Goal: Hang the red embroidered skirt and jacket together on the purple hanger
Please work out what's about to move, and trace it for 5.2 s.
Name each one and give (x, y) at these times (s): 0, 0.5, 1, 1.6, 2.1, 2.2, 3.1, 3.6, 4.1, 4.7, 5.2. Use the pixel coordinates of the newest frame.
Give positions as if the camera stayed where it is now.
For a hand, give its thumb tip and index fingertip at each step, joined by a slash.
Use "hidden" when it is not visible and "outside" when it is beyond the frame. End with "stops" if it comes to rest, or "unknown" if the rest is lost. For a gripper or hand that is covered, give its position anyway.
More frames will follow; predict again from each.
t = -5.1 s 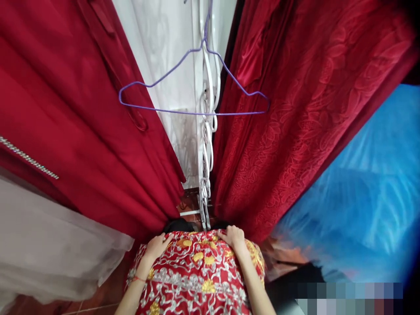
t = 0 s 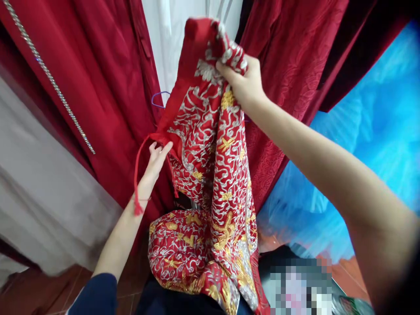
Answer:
red embroidered skirt: (217, 166) (215, 194) (220, 201) (245, 187) (242, 182) (241, 181) (201, 171) (196, 170) (194, 158) (203, 155) (191, 162)
purple wire hanger: (159, 99) (159, 99) (159, 99) (159, 99) (159, 99) (159, 99) (159, 99) (159, 99) (159, 99) (159, 99) (205, 97)
left hand: (164, 144)/(159, 141) (188, 179)/(187, 172) unknown
right hand: (219, 64)/(221, 68) (196, 131)/(197, 134) (202, 164)/(206, 156) (266, 166)/(265, 147) (269, 162)/(270, 157) (265, 156)/(268, 149) (229, 158)/(229, 153) (228, 154)/(215, 144) (243, 138)/(235, 138) (250, 117)/(241, 121) (230, 143)/(232, 139)

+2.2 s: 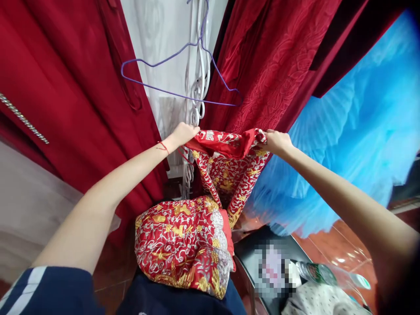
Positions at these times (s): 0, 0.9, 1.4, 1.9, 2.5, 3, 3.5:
red embroidered skirt: (230, 171) (188, 162) (182, 161) (180, 147) (190, 143) (177, 151) (174, 146)
left hand: (192, 131)/(194, 133) (131, 115)/(126, 114) (136, 108)/(132, 109) (120, 91)/(115, 94) (121, 76)/(114, 83) (130, 76)/(114, 73) (115, 59)/(111, 55)
right hand: (255, 144)/(258, 137) (218, 147)/(218, 141) (217, 142)/(203, 131) (234, 124)/(225, 124) (243, 98)/(232, 103) (220, 129)/(221, 126) (217, 122)/(218, 119)

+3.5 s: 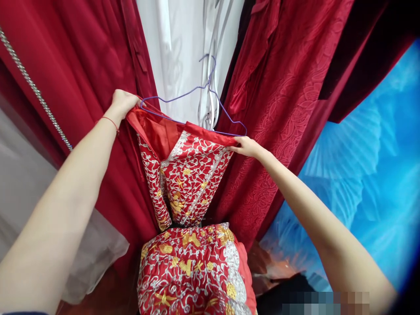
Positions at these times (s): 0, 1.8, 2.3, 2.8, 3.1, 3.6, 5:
red embroidered skirt: (186, 171) (211, 164) (216, 168) (212, 173) (209, 174) (203, 177) (201, 174)
purple wire hanger: (202, 107) (209, 97) (215, 99) (213, 100) (211, 103) (204, 107) (204, 107)
left hand: (143, 104)/(141, 101) (162, 105)/(164, 106) (169, 113)/(174, 112) (175, 115)/(178, 114) (173, 110)/(169, 109) (153, 115)/(142, 122) (164, 124)/(161, 124)

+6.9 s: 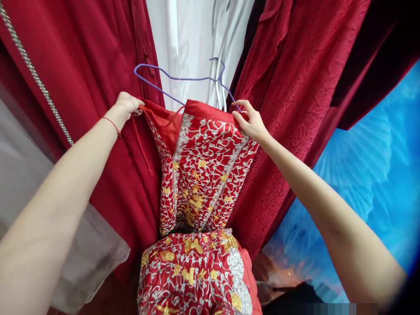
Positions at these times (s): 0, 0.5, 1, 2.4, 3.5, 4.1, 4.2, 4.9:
red embroidered skirt: (199, 166) (200, 166) (204, 168) (207, 166) (203, 161) (209, 159) (209, 159) (210, 164)
purple wire hanger: (203, 90) (210, 96) (217, 93) (212, 101) (213, 100) (213, 97) (213, 97) (213, 105)
left hand: (144, 105)/(143, 102) (153, 99)/(145, 96) (172, 84)/(170, 84) (160, 84)/(167, 91) (182, 94)/(181, 101) (185, 80)/(182, 85) (191, 77)/(187, 83) (190, 178)/(188, 179)
right hand: (234, 113)/(232, 105) (238, 113)/(237, 112) (241, 115)/(239, 107) (243, 117)/(239, 116) (238, 118)/(236, 122) (242, 112)/(242, 116) (241, 113)/(241, 117) (239, 114)/(238, 115)

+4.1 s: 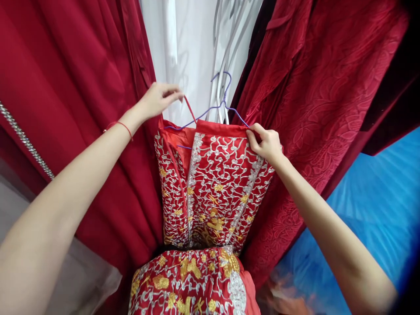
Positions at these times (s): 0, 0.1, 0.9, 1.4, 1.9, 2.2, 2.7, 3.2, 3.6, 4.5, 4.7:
purple wire hanger: (215, 116) (215, 115) (214, 126) (213, 128) (215, 128) (215, 124) (216, 124) (216, 123) (216, 125) (212, 125) (212, 125)
red embroidered jacket: (192, 284) (192, 284) (192, 284) outside outside outside outside stops
left hand: (183, 97)/(180, 101) (189, 94)/(185, 99) (188, 203)/(186, 203) (208, 284)/(194, 287) outside/(212, 290) (209, 292)/(218, 288) (175, 126)/(168, 130) (174, 111)/(171, 119) (174, 122)/(179, 127) (186, 182)/(183, 182) (184, 184)/(184, 184)
right hand: (248, 132)/(247, 135) (247, 133)/(246, 135) (244, 134)/(243, 133) (239, 136)/(239, 136) (236, 135)/(237, 135) (239, 136)/(238, 135) (243, 134)/(242, 136) (253, 125)/(246, 125) (241, 134)/(238, 125) (190, 183)/(189, 182) (187, 201)/(185, 204)

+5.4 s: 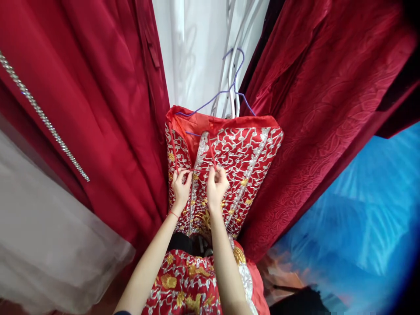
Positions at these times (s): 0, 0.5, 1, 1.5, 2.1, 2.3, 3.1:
right hand: (212, 169)/(210, 172) (254, 186)/(253, 185) (199, 173)/(195, 179) (191, 172)/(187, 174) (195, 166)/(188, 165) (197, 159)/(191, 158) (202, 120)/(203, 129)

